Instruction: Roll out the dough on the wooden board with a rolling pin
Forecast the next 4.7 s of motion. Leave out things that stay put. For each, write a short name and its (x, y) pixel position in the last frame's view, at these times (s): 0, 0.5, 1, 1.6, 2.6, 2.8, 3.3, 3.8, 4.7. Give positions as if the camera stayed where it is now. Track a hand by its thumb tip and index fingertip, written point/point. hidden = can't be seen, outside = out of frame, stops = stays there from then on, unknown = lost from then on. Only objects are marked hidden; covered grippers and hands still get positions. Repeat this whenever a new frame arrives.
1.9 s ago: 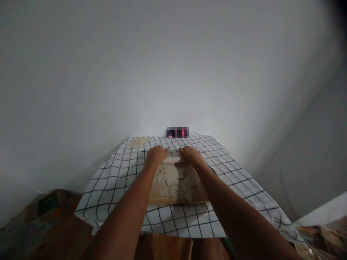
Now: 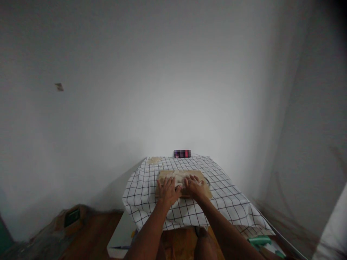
light wooden rolling pin: (179, 183) (181, 177) (180, 175) (180, 178) (181, 189) (180, 189) (181, 181) (181, 175) (180, 175)
left hand: (180, 185)/(176, 179) (178, 168)/(175, 169) (177, 165)/(173, 168) (176, 170)/(175, 171) (179, 200)/(172, 186) (180, 197)/(172, 184) (178, 180)/(173, 174) (177, 166)/(175, 167) (176, 167)/(173, 167)
right hand: (187, 181)/(185, 180) (184, 165)/(185, 169) (182, 161)/(184, 165) (186, 171)/(186, 173) (188, 189)/(187, 186) (188, 188)/(186, 186) (188, 178)/(186, 178) (186, 169)/(187, 170) (187, 171)/(186, 172)

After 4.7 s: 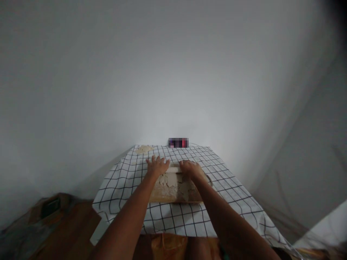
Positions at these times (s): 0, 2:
light wooden rolling pin: (174, 170) (173, 191)
left hand: (169, 161)/(165, 159) (173, 203)/(165, 185)
right hand: (183, 166)/(181, 166) (184, 190)/(181, 188)

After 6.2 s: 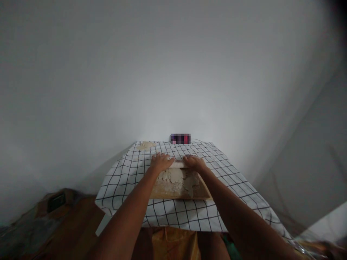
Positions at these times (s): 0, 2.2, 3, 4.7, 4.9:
light wooden rolling pin: (178, 165) (179, 175) (177, 165) (177, 189) (177, 189)
left hand: (174, 159)/(170, 159) (173, 167)/(172, 164) (173, 151)/(169, 153) (176, 206)/(169, 182) (174, 206)/(170, 184)

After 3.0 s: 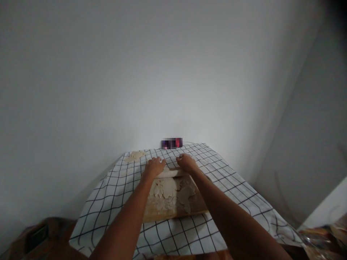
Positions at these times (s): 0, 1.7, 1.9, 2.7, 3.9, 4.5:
light wooden rolling pin: (171, 173) (171, 205) (171, 205) (173, 182) hidden (173, 200)
left hand: (165, 159)/(161, 161) (171, 228)/(161, 198) (169, 229)/(162, 200) (168, 174)/(164, 171) unknown
right hand: (178, 158)/(179, 160) (185, 200)/(182, 194) (185, 202)/(182, 191) (181, 172)/(180, 172) unknown

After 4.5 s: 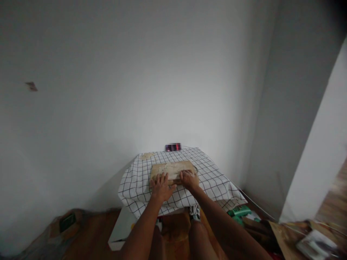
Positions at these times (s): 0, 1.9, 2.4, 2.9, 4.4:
light wooden rolling pin: (173, 177) (173, 165) (174, 166) (176, 169) (174, 167)
right hand: (181, 174)/(181, 176) (178, 155)/(180, 158) (180, 159)/(180, 162) (183, 168)/(181, 169) (177, 159)/(179, 161)

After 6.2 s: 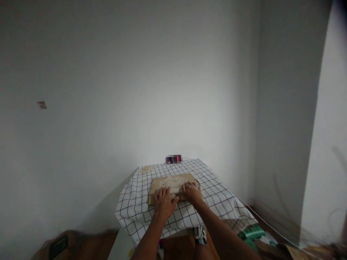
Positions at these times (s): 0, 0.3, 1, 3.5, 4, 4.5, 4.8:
light wooden rolling pin: (176, 190) (175, 194) (175, 191) (178, 183) (177, 191) (176, 195) (176, 194)
left hand: (175, 197)/(171, 189) (174, 204)/(170, 191) (174, 196)/(169, 187) (175, 181)/(174, 181) (178, 196)/(173, 190) (172, 199)/(172, 194) (171, 195)/(169, 189)
right hand: (183, 188)/(183, 189) (184, 192)/(184, 190) (184, 188)/(183, 186) (186, 180)/(185, 183) unknown

